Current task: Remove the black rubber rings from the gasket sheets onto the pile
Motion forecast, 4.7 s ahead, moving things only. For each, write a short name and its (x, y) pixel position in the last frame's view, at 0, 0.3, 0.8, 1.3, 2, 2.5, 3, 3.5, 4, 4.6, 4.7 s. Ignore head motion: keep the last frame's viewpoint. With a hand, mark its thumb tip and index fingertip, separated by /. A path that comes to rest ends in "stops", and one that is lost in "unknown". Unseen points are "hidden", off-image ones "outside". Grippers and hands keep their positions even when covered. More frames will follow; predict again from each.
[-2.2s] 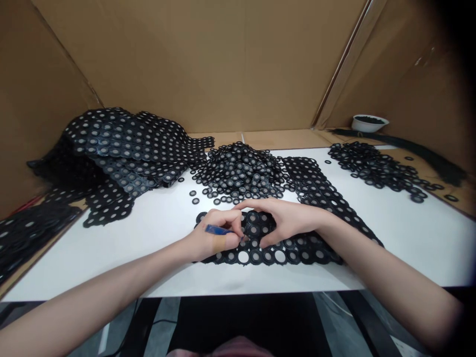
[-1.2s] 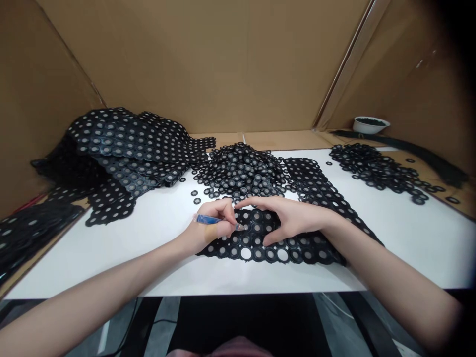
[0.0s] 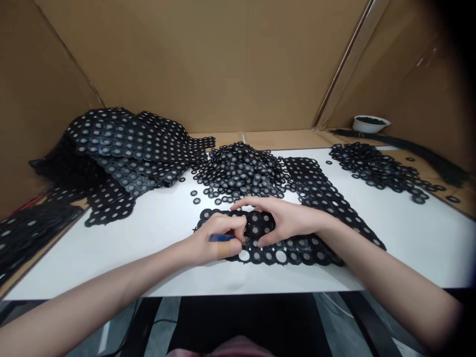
blue craft knife: (223, 238) (224, 239) (217, 228) (212, 223) (200, 206) (202, 210) (215, 217) (216, 219) (223, 228) stops
left hand: (241, 246)/(234, 246) (243, 248)/(235, 248) (236, 239)/(231, 236) (232, 229)/(226, 227) (222, 208)/(214, 206) (225, 213)/(218, 211) (234, 220)/(227, 218) (236, 220)/(229, 221) (241, 232)/(233, 233) stops
right hand: (260, 245)/(231, 208) (261, 244)/(231, 212) (260, 247)/(233, 205) (260, 246)/(233, 208) (262, 240)/(242, 211) (261, 237)/(246, 217) (251, 225)/(247, 217) (250, 221)/(255, 219) (255, 221)/(263, 222) (257, 220)/(259, 222) (256, 220)/(258, 223)

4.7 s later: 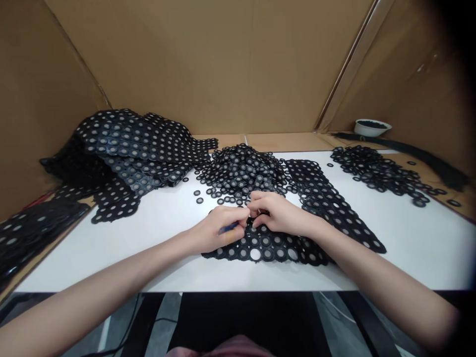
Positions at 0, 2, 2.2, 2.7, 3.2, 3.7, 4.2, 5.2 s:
blue craft knife: (229, 227) (200, 209) (201, 208) (201, 208) (198, 208) (195, 204) (204, 217) (188, 234)
black rubber ring gasket strip: (282, 243) (271, 237) (271, 237) (271, 237) (274, 236) (277, 228) (277, 223) (269, 243)
left hand: (245, 231)/(239, 233) (214, 221)/(213, 216) (215, 221)/(213, 217) (215, 221)/(213, 216) (211, 219)/(210, 214) (212, 216)/(208, 210) (221, 221)/(219, 222) (211, 239)/(208, 240)

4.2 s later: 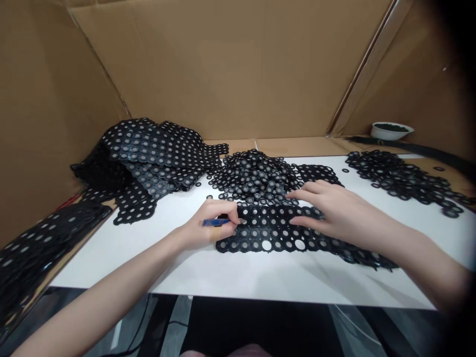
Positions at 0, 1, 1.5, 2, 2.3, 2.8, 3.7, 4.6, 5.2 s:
blue craft knife: (219, 222) (206, 238) (210, 247) (215, 254) (215, 247) (219, 258) (224, 251) stops
black rubber ring gasket strip: (292, 230) (284, 250) (284, 252) (284, 254) (285, 254) (286, 253) (287, 255) (296, 245) (295, 241)
left hand: (236, 227)/(234, 227) (228, 244)/(224, 244) (228, 252)/(224, 255) (232, 260)/(225, 262) (233, 255)/(226, 257) (237, 262)/(231, 265) (245, 260)/(237, 261) stops
right hand: (293, 217)/(288, 199) (245, 252)/(232, 213) (246, 252)/(235, 223) (247, 251)/(238, 228) (254, 259)/(234, 217) (255, 259)/(235, 207) (254, 260)/(234, 206) (295, 241)/(260, 204) (296, 266)/(257, 207)

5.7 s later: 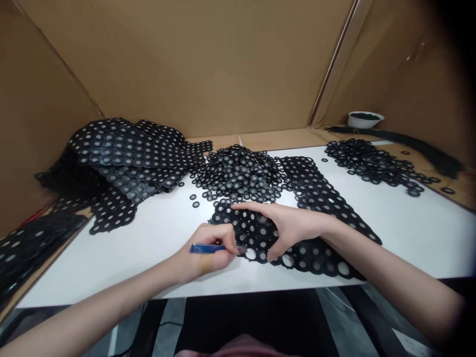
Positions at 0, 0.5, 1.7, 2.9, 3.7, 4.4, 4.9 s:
blue craft knife: (212, 249) (229, 263) (232, 259) (247, 254) (250, 259) (247, 252) (246, 252)
black rubber ring gasket strip: (277, 241) (279, 242) (281, 243) (287, 237) (288, 239) (297, 244) (300, 248)
left hand: (233, 252)/(226, 254) (252, 266)/(244, 269) (251, 269)/(246, 270) (270, 261)/(260, 262) (273, 269)/(263, 269) (272, 263)/(261, 262) (267, 258)/(257, 259)
right hand: (272, 263)/(235, 205) (273, 260)/(235, 209) (278, 263)/(238, 214) (284, 255)/(241, 202) (286, 254)/(239, 208) (286, 234)/(253, 200) (285, 245)/(253, 200)

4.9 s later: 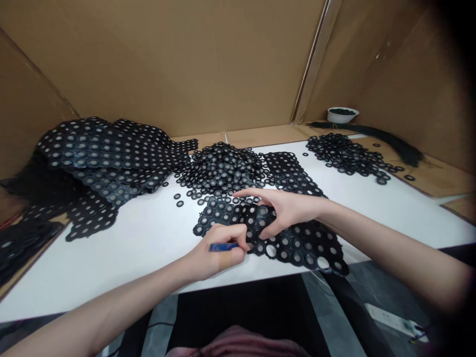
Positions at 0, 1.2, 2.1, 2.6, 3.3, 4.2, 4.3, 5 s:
blue craft knife: (227, 247) (218, 241) (156, 226) (157, 226) (155, 223) (150, 218) (145, 216) (148, 214)
black rubber ring gasket strip: (277, 239) (276, 241) (253, 207) (254, 206) (253, 215) (247, 217) stops
left hand: (246, 251)/(238, 253) (240, 243)/(233, 245) (177, 224)/(172, 227) (178, 225)/(173, 227) (173, 225)/(169, 225) (167, 216)/(165, 215) (164, 214)/(162, 214) (165, 212)/(165, 208)
right hand: (264, 238)/(234, 197) (265, 238)/(235, 203) (248, 215)/(224, 179) (250, 215)/(224, 181) (234, 213)/(220, 182) (215, 215)/(218, 197) stops

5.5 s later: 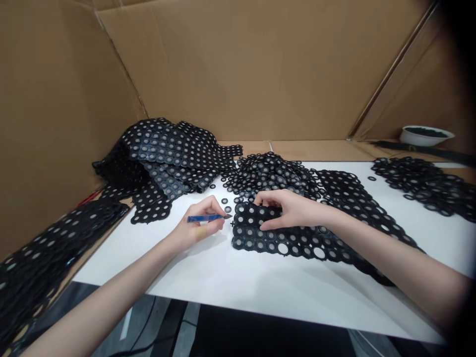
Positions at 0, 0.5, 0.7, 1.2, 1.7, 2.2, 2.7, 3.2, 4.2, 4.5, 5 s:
blue craft knife: (206, 217) (209, 220) (210, 219) (201, 195) (210, 205) (217, 203) stops
black rubber ring gasket strip: (306, 238) (304, 238) (305, 238) (307, 236) (310, 236) (310, 236) (311, 239) (309, 242) (311, 249) (308, 256) (302, 272)
left hand: (224, 221)/(220, 217) (225, 224)/(221, 222) (226, 222)/(223, 220) (206, 203)/(205, 206) (209, 209)/(208, 202) (217, 204)/(218, 196) (265, 226)/(261, 218) (256, 232)/(250, 229) (288, 241)/(279, 230) (290, 244)/(288, 236) (300, 247)/(297, 239)
right hand: (263, 230)/(260, 210) (252, 227)/(253, 212) (252, 224)/(251, 212) (263, 207)/(255, 209) (273, 211)/(261, 207) (279, 216)/(264, 206) (287, 219)/(280, 203) (291, 222)/(284, 207) (302, 226)/(297, 212) (306, 226)/(304, 218) (306, 240)/(301, 230)

